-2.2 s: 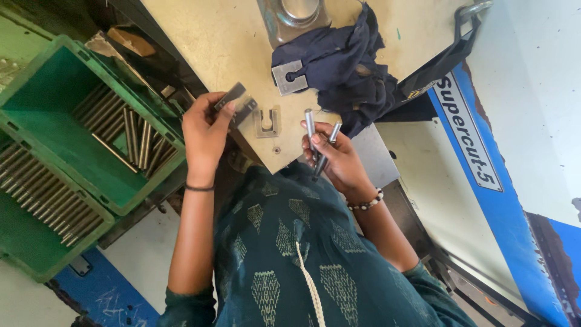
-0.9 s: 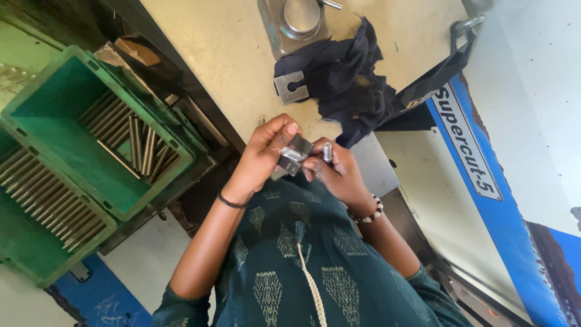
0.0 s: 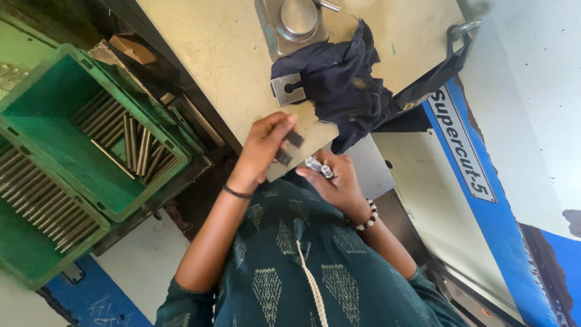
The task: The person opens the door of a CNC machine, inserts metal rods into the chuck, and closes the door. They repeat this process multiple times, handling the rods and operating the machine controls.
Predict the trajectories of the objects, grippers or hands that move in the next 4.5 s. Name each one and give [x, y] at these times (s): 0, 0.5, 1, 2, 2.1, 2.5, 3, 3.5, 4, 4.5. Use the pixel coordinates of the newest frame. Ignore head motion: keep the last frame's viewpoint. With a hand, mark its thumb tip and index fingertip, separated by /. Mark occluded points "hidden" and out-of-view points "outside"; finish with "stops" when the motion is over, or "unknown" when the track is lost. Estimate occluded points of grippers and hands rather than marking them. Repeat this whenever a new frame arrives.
flat slotted metal gauge plate: [288, 147] [290, 152] [293, 166] [244, 94] stops
small U-shaped metal gauge: [261, 129] [261, 129] [261, 129] [261, 129] [261, 129] [265, 142] [299, 155] [329, 159] [350, 171] [275, 163]
shiny steel rod: [314, 165] [294, 157] [292, 169] [331, 151] [335, 143] [301, 138] [311, 144] [330, 157] [333, 171] [335, 195]
shiny steel rod: [327, 172] [324, 163] [321, 167] [332, 174] [330, 171] [320, 147] [335, 151] [353, 179] [359, 176] [346, 205]
left hand: [293, 119]/[295, 136] [287, 123]/[293, 140] [294, 135]/[292, 150] [254, 118]/[233, 105] [274, 138]/[244, 128] [267, 155]/[252, 133] [291, 139]/[297, 139] [317, 142]/[327, 145] [337, 153]/[346, 162] [275, 141]/[284, 143]
right hand: [300, 172]/[306, 169] [303, 160]/[302, 161] [299, 170]/[300, 173] [331, 140]/[319, 131] [342, 138]/[330, 128] [309, 146]/[300, 144] [321, 154]/[313, 154] [344, 158]/[326, 171] [346, 179]/[344, 185] [336, 198]/[322, 201]

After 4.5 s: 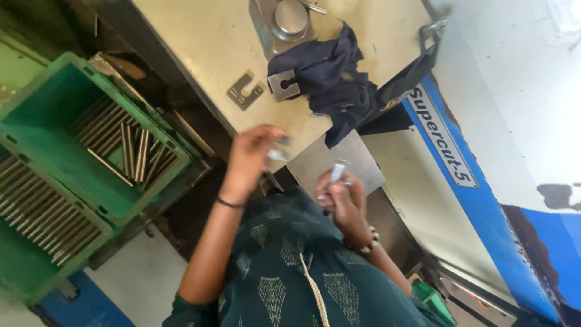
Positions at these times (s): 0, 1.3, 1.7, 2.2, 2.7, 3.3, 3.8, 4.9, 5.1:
shiny steel rod: [335, 180] [355, 275] outside outside outside outside outside outside outside
shiny steel rod: [346, 188] [357, 323] outside outside outside outside outside outside outside
left hand: [274, 136]/[282, 138] [368, 262]/[365, 275] outside outside outside outside outside outside outside
right hand: [337, 181]/[322, 188] [390, 320]/[380, 307] outside outside outside outside outside outside outside

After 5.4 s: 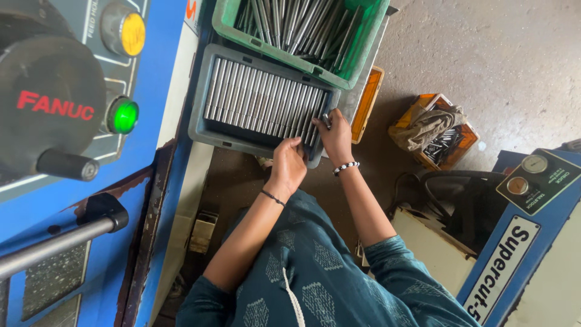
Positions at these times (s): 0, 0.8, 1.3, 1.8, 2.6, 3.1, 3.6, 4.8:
shiny steel rod: [327, 122] [266, 178] [214, 177] [115, 255] [118, 239] [127, 220] [143, 228] hidden
blue sliding CNC door with windows and handle: [59, 259] [59, 259] [59, 259] [59, 259] outside outside outside outside
left hand: [297, 138]/[296, 141] [239, 156]/[240, 142] [185, 180]/[177, 171] [70, 126]/[35, 111] [57, 131]/[26, 144] [47, 139]/[37, 147] [62, 127]/[52, 134] [85, 140]/[75, 146]
right hand: [310, 115]/[330, 120] [249, 172]/[236, 152] [233, 181]/[233, 173] [128, 249]/[113, 242] [130, 233]/[128, 223] [130, 212]/[129, 205] [136, 237]/[138, 227] [114, 240]/[140, 222]

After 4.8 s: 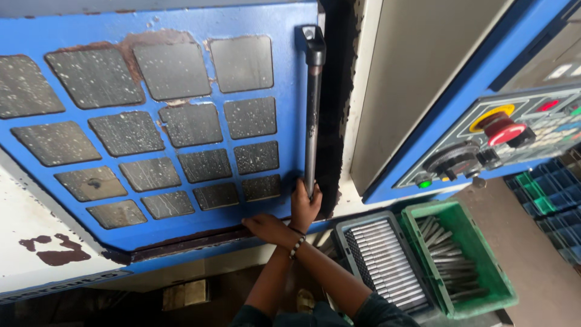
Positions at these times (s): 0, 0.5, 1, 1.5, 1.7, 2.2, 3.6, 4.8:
shiny steel rod: hidden [248, 230] [247, 247] [248, 253] [249, 255] [247, 260] stops
right hand: [241, 220]/[251, 232] [247, 234]/[246, 227] [248, 254]/[233, 249] [248, 262]/[245, 252] [249, 264]/[246, 254] stops

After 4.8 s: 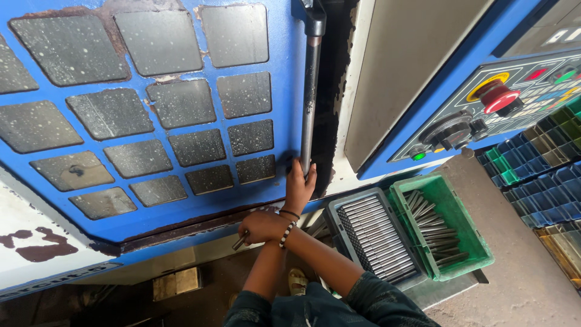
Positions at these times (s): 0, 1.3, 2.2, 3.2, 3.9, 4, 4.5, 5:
shiny steel rod: [242, 241] [241, 241] [239, 248] [245, 249] [241, 240] [240, 236] [236, 227] [252, 205]
blue sliding CNC door with windows and handle: [153, 111] [150, 112] [126, 114] [138, 112] [149, 108] stops
left hand: [316, 163]/[308, 159] [315, 163]/[308, 158] [304, 163]/[297, 160] [302, 157]/[296, 157] [314, 157]/[305, 153] stops
right hand: [248, 245]/[244, 238] [247, 245]/[244, 239] [246, 248]/[241, 245] [254, 250]/[247, 244] [245, 247]/[241, 240] [243, 245]/[239, 238] [238, 237]/[234, 231] [237, 187]/[239, 208]

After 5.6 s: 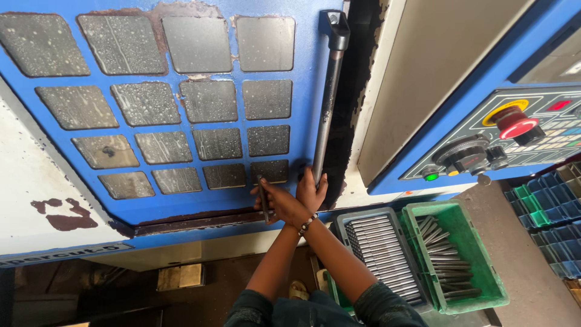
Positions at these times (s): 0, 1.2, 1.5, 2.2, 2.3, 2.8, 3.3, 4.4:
shiny steel rod: [263, 199] [260, 202] [260, 205] [261, 201] [260, 201] [263, 196] [235, 209] [208, 219]
blue sliding CNC door with windows and handle: [182, 107] [164, 107] [162, 106] [178, 105] [176, 104] [185, 104] [147, 109] [98, 111]
left hand: [328, 171]/[319, 166] [314, 170]/[306, 165] [311, 170]/[305, 167] [323, 167]/[316, 166] [326, 167]/[317, 165] [331, 169]/[323, 165] [304, 177]/[295, 173] [267, 179]/[260, 173]
right hand: [264, 179]/[254, 195] [254, 189]/[246, 199] [254, 193]/[247, 203] [255, 189]/[251, 199] [255, 185]/[250, 195] [257, 180]/[254, 189] [225, 189]/[224, 199] [193, 207]/[195, 220]

